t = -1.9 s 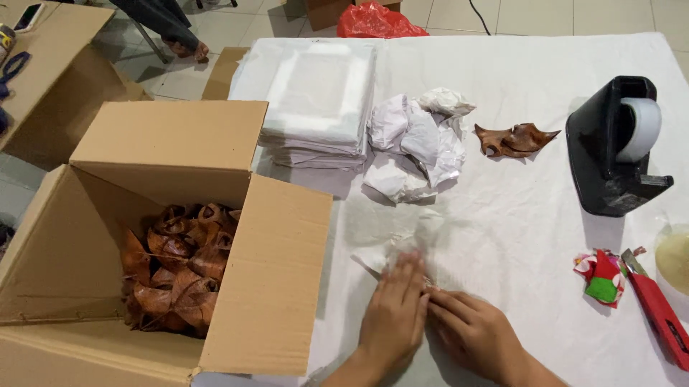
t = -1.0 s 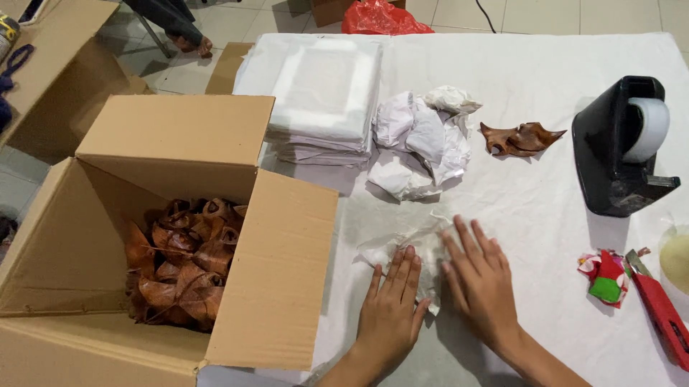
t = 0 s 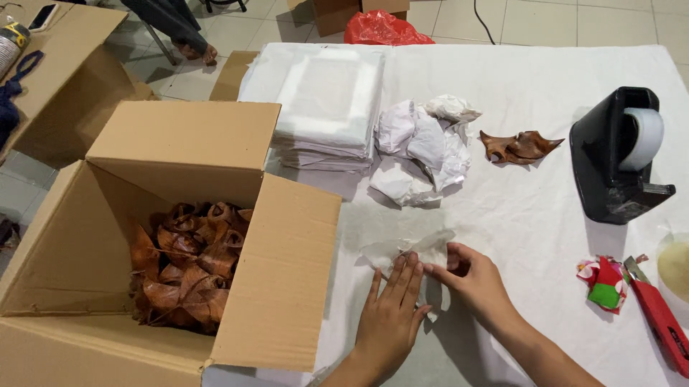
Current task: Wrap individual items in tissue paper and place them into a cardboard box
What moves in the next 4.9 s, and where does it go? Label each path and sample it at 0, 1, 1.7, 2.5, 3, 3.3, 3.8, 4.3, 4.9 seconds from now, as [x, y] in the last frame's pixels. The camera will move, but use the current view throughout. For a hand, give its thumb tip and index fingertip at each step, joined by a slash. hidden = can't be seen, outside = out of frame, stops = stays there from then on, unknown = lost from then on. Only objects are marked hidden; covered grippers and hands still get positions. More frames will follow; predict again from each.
tissue-wrapped item: [418, 258] [432, 282] [430, 287] [432, 312] [443, 278] [430, 301] [425, 305] [410, 317] [407, 319]
left hand: [430, 306]/[421, 264] [430, 318]/[416, 271] [422, 324]/[404, 264] [423, 339]/[432, 289] [390, 296]/[403, 302] [402, 306]/[413, 308] [403, 309]/[413, 303] [410, 317]/[408, 331] [413, 322]/[416, 326]
right hand: [427, 264]/[451, 260] [449, 271]/[461, 285] [430, 311]/[412, 291] [439, 310]/[428, 293] [463, 284]/[455, 275] [430, 343]/[410, 328] [439, 320]/[442, 288] [440, 342]/[432, 278] [420, 325]/[404, 279]

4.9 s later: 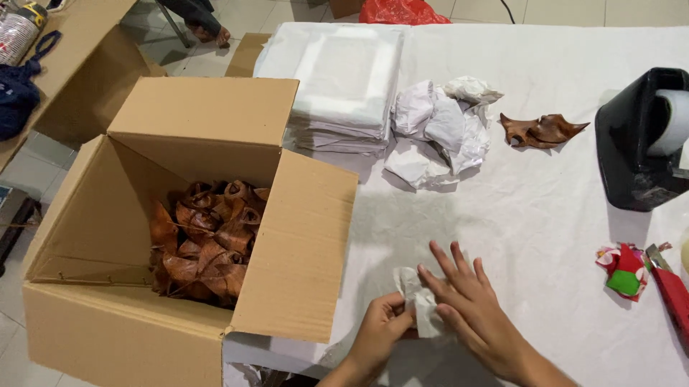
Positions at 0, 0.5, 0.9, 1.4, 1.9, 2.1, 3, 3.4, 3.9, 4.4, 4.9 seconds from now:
tissue-wrapped item: [420, 301] [433, 306] [438, 311] [419, 291] [411, 289] [407, 290] [401, 290] [407, 291] [415, 295] [412, 295] [411, 292]
piece of clear tape: hidden hidden hidden hidden [682, 158] [686, 155] [683, 180] [686, 196] [452, 281] [412, 294] [411, 293]
left hand: [425, 304]/[428, 308] [432, 317]/[417, 278] [426, 316]/[443, 314] [413, 309]/[431, 304] [404, 307]/[412, 312] [396, 307]/[407, 312] [388, 311]/[398, 304] [402, 301]/[386, 276] [408, 309]/[389, 271] stops
right hand: [434, 306]/[418, 261] [437, 301]/[428, 273] [448, 301]/[440, 287] [546, 230]/[535, 210] outside outside outside outside [464, 283]/[459, 284] [419, 298]/[411, 291] [411, 295]/[427, 252]

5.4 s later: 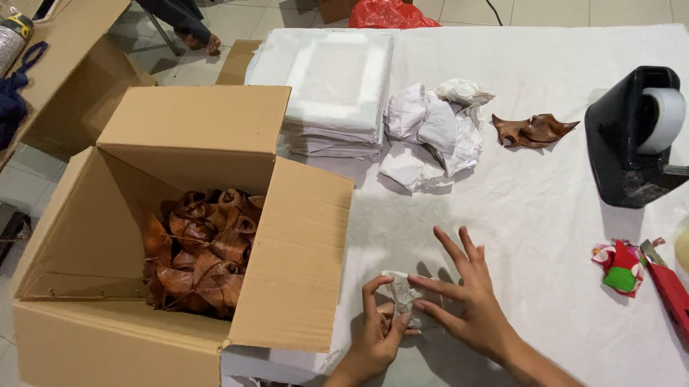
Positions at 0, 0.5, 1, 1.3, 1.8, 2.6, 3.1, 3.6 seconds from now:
tissue-wrapped item: [409, 299] [407, 299] [406, 291] [460, 244] [447, 244] [438, 258] [432, 254] [452, 92]
left hand: [409, 315]/[393, 281] [407, 313]/[392, 280] [396, 318]/[375, 270] [388, 312]/[381, 269] [393, 313]/[386, 272] [406, 306]/[393, 272] [402, 307]/[394, 275] [409, 311]/[401, 279]
right hand: [418, 301]/[407, 279] [405, 325]/[405, 270] [428, 319]/[414, 287] [470, 252]/[458, 246] [473, 243]/[466, 235] [461, 245]/[452, 258] [451, 258]/[448, 233] [461, 102]/[467, 87]

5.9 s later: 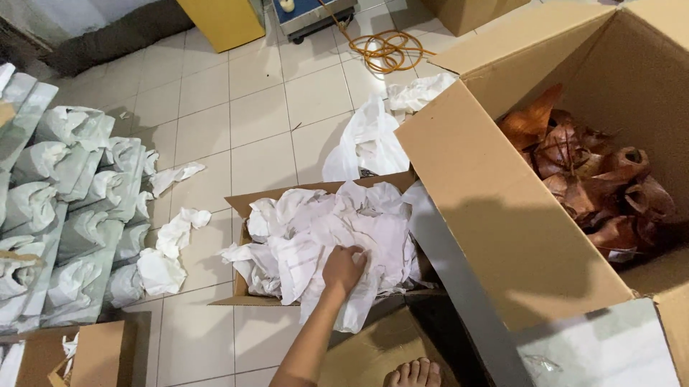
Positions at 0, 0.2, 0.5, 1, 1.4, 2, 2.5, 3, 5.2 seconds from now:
white tissue paper sheet: [298, 261] [298, 261] [292, 259] [304, 254] [284, 224] [417, 251] outside outside outside
left hand: [362, 252]/[360, 248] [347, 243]/[349, 243] [328, 236]/[326, 241] [291, 248]/[278, 250] [263, 217]/[264, 226] [380, 239]/[357, 257] outside outside unknown
right hand: [404, 365]/[405, 378] [433, 363]/[424, 378] [433, 367]/[425, 379] [431, 369]/[427, 371] [434, 373]/[426, 374] outside outside outside outside

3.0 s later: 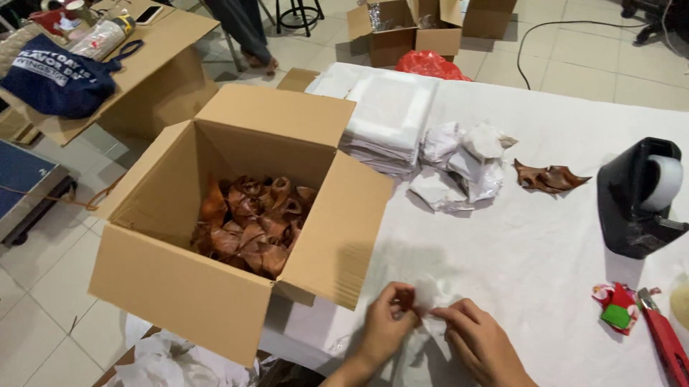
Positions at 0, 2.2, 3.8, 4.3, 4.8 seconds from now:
white tissue paper sheet: [428, 328] [426, 306] stops
brown wooden ray figurine: [562, 178] [562, 178] [562, 174] [568, 160] [429, 279]
right hand: [446, 327]/[435, 315] [432, 297]/[436, 276] [550, 186]/[554, 160] [578, 173]/[578, 151] [439, 283]/[435, 263]

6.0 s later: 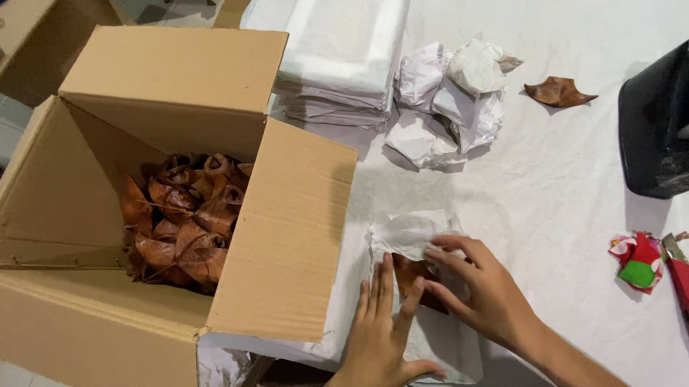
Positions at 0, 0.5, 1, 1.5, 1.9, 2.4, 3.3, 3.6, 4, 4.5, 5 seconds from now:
white tissue paper sheet: [422, 296] [421, 297] [422, 301] [417, 302] [415, 298] [416, 263] [413, 251] [413, 249] [416, 258] stops
left hand: [448, 371]/[417, 277] [438, 339]/[406, 254] outside/[398, 301] [377, 376]/[394, 315] [372, 345]/[387, 323] [414, 302]/[405, 297] [404, 277]/[424, 255] [437, 291]/[422, 259] [438, 306]/[426, 275] [427, 309]/[429, 290] [436, 300]/[429, 268]
right hand: [430, 283]/[425, 253] [416, 296]/[404, 260] [451, 303]/[440, 277] [433, 305]/[414, 282] [409, 365]/[414, 344] [453, 313]/[458, 306] [455, 265]/[446, 258] [452, 269]/[443, 256] [445, 296]/[437, 267] [440, 307]/[442, 289] [437, 292]/[446, 270]

